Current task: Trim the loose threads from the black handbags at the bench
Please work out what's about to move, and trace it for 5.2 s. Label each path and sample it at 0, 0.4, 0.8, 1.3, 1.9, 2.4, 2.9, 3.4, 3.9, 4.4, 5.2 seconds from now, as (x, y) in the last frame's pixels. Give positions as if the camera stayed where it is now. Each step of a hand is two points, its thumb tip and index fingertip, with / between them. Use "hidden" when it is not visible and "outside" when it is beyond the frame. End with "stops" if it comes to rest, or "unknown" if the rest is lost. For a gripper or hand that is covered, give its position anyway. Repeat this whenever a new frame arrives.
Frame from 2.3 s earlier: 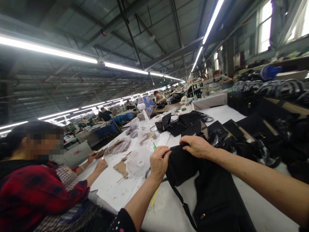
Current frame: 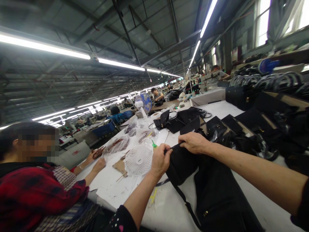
black handbag with gold hardware: (209, 182) (206, 181) (205, 180) (204, 178) (203, 176) (203, 177) (207, 174) (207, 176) (205, 177) (203, 179) (226, 159)
left hand: (170, 150)/(169, 150) (171, 151)/(166, 143) (170, 151)/(166, 142) (165, 157)/(167, 147) (171, 149)/(169, 152) (178, 145)/(175, 149) (175, 152)/(177, 143) (182, 144)/(183, 145) (185, 145)/(186, 146) (186, 150)/(186, 149) (160, 122)/(153, 116)
right hand: (182, 146)/(181, 145) (177, 148)/(176, 146) (175, 147)/(175, 147) (175, 138)/(176, 142) (208, 138)/(204, 136) (236, 161)/(226, 151) (234, 165)/(218, 148) (225, 158)/(214, 152) (222, 157)/(212, 154) (232, 158)/(223, 153) (241, 123)/(230, 116)

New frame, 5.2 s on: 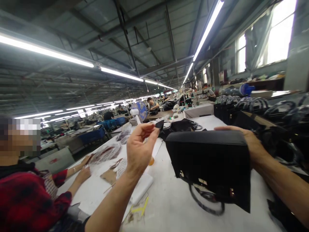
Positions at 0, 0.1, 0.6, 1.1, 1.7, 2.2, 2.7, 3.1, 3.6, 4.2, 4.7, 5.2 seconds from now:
black handbag with gold hardware: (211, 166) (212, 162) (202, 171) (186, 183) (181, 192) (182, 199) (182, 198) (181, 198) (184, 189) stops
left hand: (159, 132)/(154, 127) (153, 139)/(148, 134) (165, 174)/(162, 163) (156, 181)/(158, 184) (145, 173)/(152, 171) (161, 172)/(159, 164) (162, 172)/(162, 166) (164, 171)/(164, 167) (164, 167)/(165, 168) (165, 167)/(166, 169) (175, 159)/(174, 163) (176, 161)/(174, 165)
right hand: (221, 137)/(215, 130) (229, 136)/(222, 130) unknown

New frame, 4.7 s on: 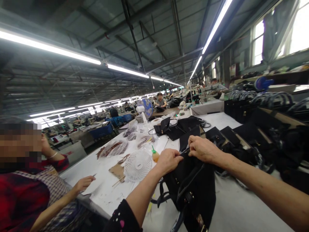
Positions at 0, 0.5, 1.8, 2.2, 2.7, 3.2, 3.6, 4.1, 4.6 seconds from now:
black handbag with gold hardware: (191, 188) (192, 188) (195, 191) (195, 191) (191, 192) (197, 196) (206, 182) (208, 178) (208, 178)
left hand: (183, 157)/(182, 161) (184, 159)/(182, 163) (188, 156)/(191, 154) (189, 155)/(191, 155) (173, 151)/(173, 155) (187, 160)/(197, 146) (188, 162)/(195, 151) (196, 155)/(196, 155) (196, 151)/(195, 152)
right hand: (191, 152)/(195, 153) (196, 148)/(196, 149) (199, 150)/(199, 153) (199, 149)/(197, 150) (204, 157)/(202, 149) (212, 202)/(203, 162) (226, 169)/(218, 157) (223, 163)/(223, 157) (222, 164)/(223, 161)

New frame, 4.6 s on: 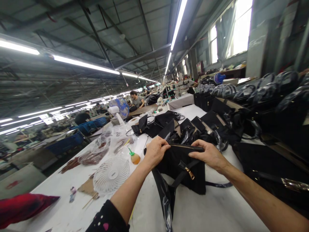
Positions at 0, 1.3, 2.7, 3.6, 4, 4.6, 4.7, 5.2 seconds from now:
left hand: (169, 146)/(168, 148) (171, 144)/(169, 147) (163, 145)/(162, 147) (154, 151)/(157, 146) (157, 151)/(162, 146) (157, 146)/(157, 147) stops
right hand: (191, 153)/(192, 150) (184, 145)/(187, 147) (171, 145)/(175, 146) (171, 144)/(175, 147) (171, 145)/(175, 148) (170, 145)/(175, 148) (169, 144)/(175, 147) (165, 143)/(167, 145)

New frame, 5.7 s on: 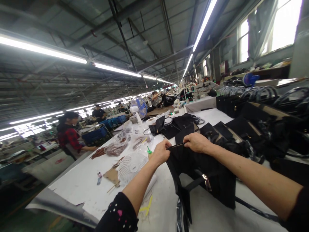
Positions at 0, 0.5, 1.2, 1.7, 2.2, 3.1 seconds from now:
left hand: (171, 152)/(171, 148) (173, 150)/(173, 147) (174, 149)/(175, 146) (177, 147)/(177, 148) stops

